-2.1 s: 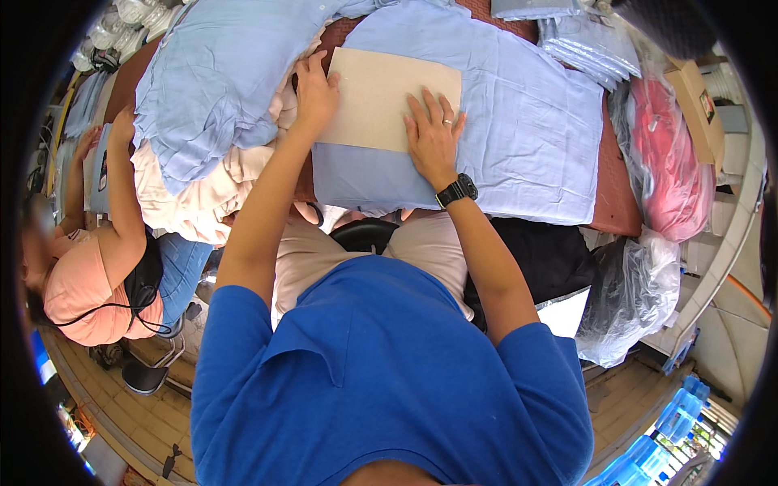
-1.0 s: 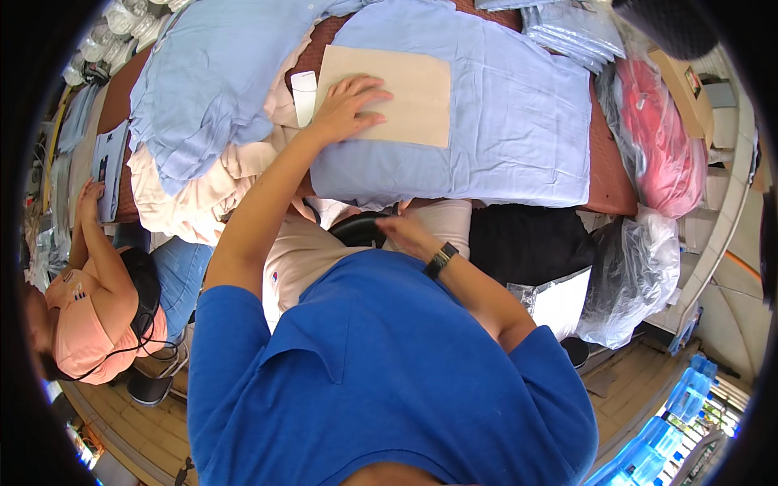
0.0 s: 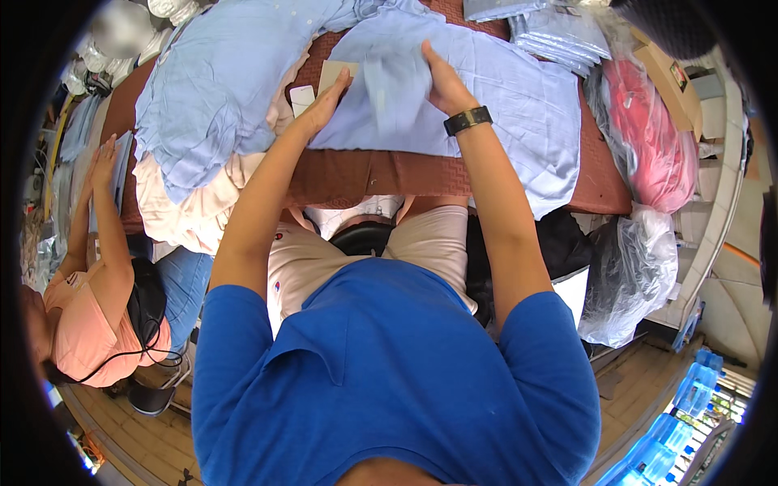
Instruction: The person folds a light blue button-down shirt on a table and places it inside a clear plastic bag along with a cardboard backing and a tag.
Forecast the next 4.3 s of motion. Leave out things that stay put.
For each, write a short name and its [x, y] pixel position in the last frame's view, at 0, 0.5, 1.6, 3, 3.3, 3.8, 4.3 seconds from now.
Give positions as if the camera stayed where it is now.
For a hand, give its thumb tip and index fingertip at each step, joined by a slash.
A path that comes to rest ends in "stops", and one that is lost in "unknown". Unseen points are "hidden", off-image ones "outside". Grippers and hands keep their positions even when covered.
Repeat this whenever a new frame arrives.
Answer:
light blue button-down shirt: [456, 107] [445, 102] [451, 109] [430, 92] [437, 87] [427, 99] [428, 101]
left hand: [340, 71]/[353, 79] [349, 103]/[345, 89] [345, 101]/[342, 87] [320, 120]/[323, 102] [351, 107]/[352, 86] [374, 89]/[355, 59] [371, 92]/[354, 63]
right hand: [410, 52]/[400, 57] [526, 212]/[538, 204] [579, 154]/[578, 158] [398, 131]/[392, 113] [398, 132]/[392, 114] [410, 52]/[419, 34] [400, 17]/[411, 1]

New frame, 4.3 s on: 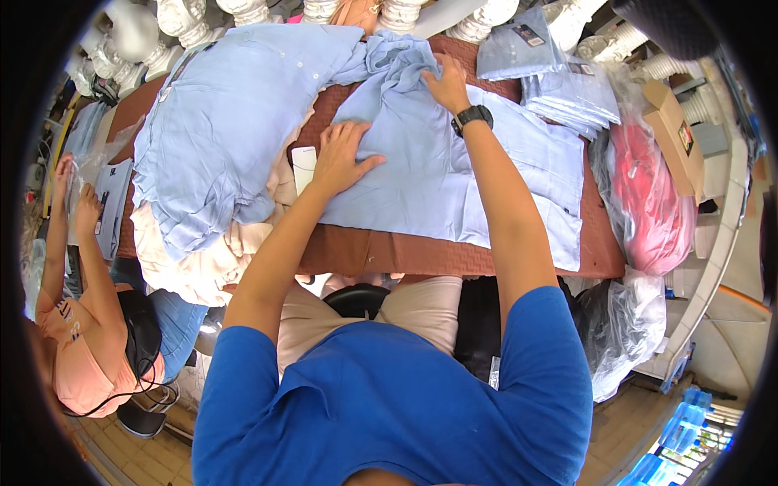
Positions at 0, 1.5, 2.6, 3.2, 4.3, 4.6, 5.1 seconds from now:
light blue button-down shirt: [438, 164] [463, 175] [451, 171] [441, 166] [455, 193] [464, 194] [471, 195]
left hand: [382, 158]/[368, 124] [358, 166]/[387, 157] [384, 168]/[386, 147] [374, 162]/[387, 140] [347, 164]/[359, 146] stops
right hand: [420, 73]/[433, 55] [506, 217]/[513, 207] [419, 120]/[427, 106] [415, 63]/[428, 52] [567, 152]/[564, 146] [590, 194]/[594, 185] [585, 208]/[587, 203]

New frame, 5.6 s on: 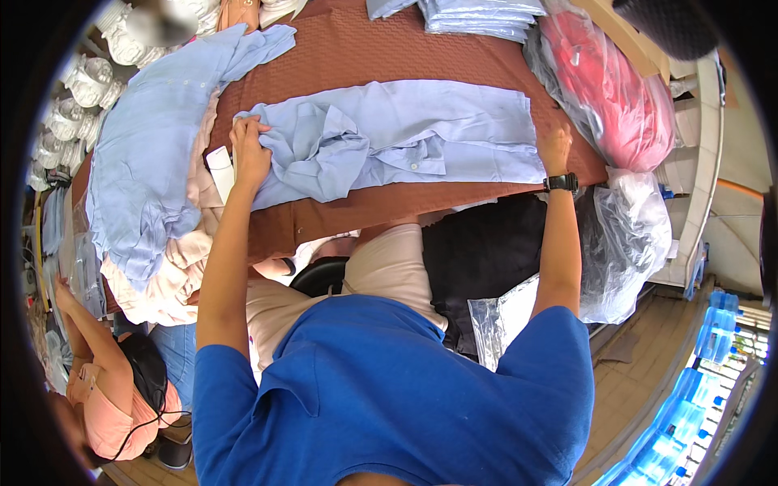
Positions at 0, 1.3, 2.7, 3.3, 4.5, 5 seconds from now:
light blue button-down shirt: [395, 134] [392, 134] [397, 133] [398, 134] [390, 138] [378, 137]
right hand: [541, 130]/[544, 124] [509, 107]/[509, 100] [537, 127]/[552, 133] [548, 121]/[551, 118] [480, 109]/[493, 93] [457, 103]/[476, 82]

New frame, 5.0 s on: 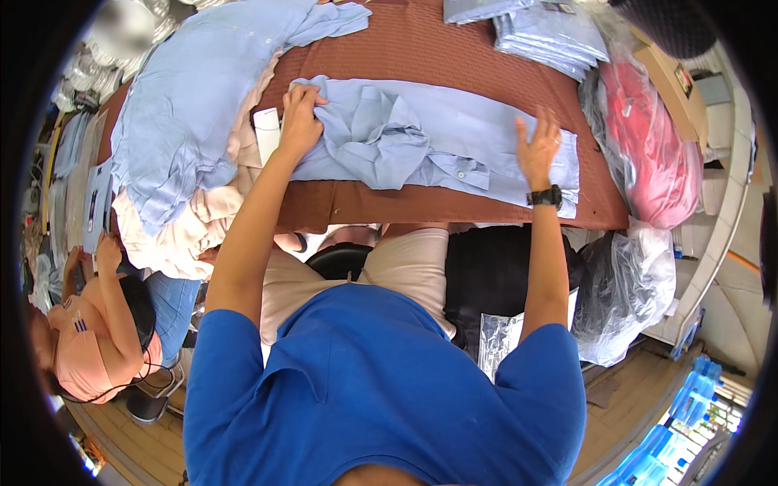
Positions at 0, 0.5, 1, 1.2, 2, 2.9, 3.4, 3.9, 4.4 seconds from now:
left hand: [310, 117]/[322, 100] [308, 113]/[310, 95] [302, 71]/[294, 64] [307, 70]/[303, 68] [293, 78]/[292, 70] [333, 113]/[339, 108] [345, 116]/[342, 111] [343, 108]/[336, 113] [340, 106]/[334, 100]
right hand: [510, 124]/[531, 107] [402, 131]/[405, 105] [404, 83]/[404, 73] [379, 83]/[376, 76] [385, 79]/[388, 73] [433, 33]/[430, 41] [488, 103]/[486, 88] [473, 107]/[478, 99] [427, 111]/[435, 85]

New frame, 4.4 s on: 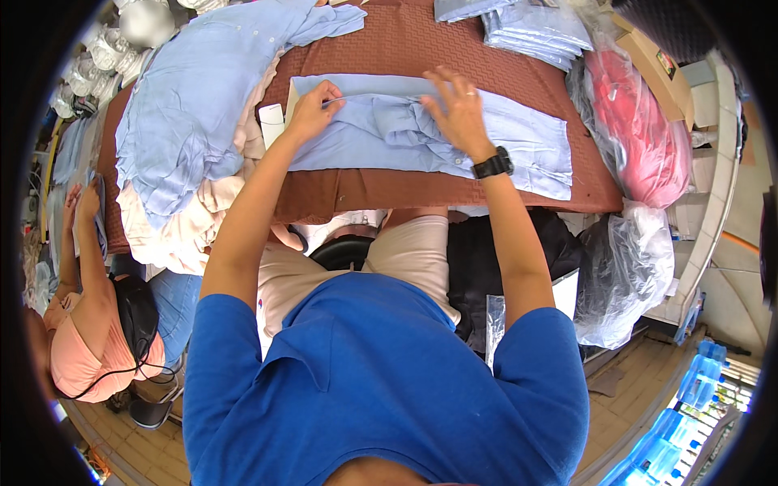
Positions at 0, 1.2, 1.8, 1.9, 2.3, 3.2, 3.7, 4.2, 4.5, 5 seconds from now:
left hand: [343, 101]/[337, 95] [464, 139]/[467, 102] [471, 153]/[475, 120] unknown
right hand: [427, 103]/[433, 79] [560, 144]/[578, 151] [561, 148]/[571, 144] [562, 138]/[572, 131] [532, 124]/[533, 117] [512, 181]/[505, 173] [508, 125]/[513, 108] [515, 132]/[524, 119] [481, 180]/[500, 153] [485, 172]/[498, 154]

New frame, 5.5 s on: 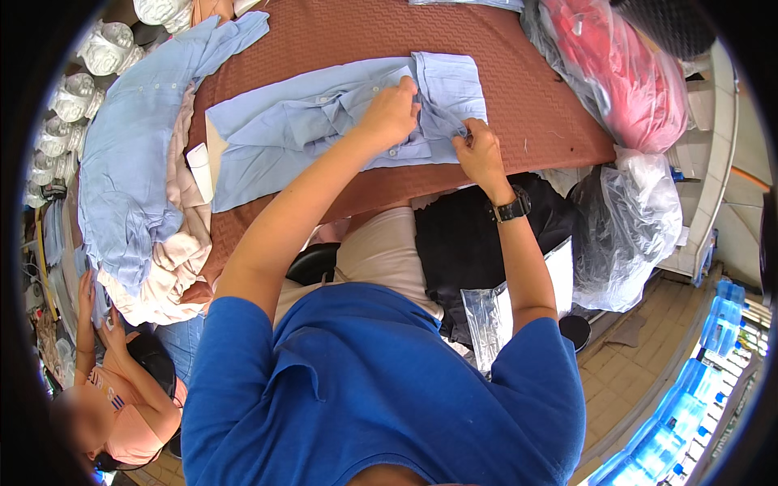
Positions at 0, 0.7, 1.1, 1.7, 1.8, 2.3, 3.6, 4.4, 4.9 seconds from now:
light blue button-down shirt: [346, 119] [345, 120] [346, 118] [350, 116] [348, 118] [351, 117] [345, 121] [340, 121] [303, 141]
left hand: [416, 103]/[411, 92] [447, 126]/[439, 116] [440, 81]/[436, 85] [431, 86]/[430, 55] [431, 86]/[430, 53] [428, 84]/[435, 53] [434, 112]/[424, 75] [423, 125]/[419, 93] [297, 41]/[353, 61]
right hand: [461, 136]/[459, 125] [486, 126]/[476, 102] [489, 126]/[476, 106] [448, 145]/[449, 122] [460, 136]/[462, 116] [474, 88]/[474, 71] [444, 115]/[452, 87] [463, 91]/[481, 89] [326, 45]/[348, 15]

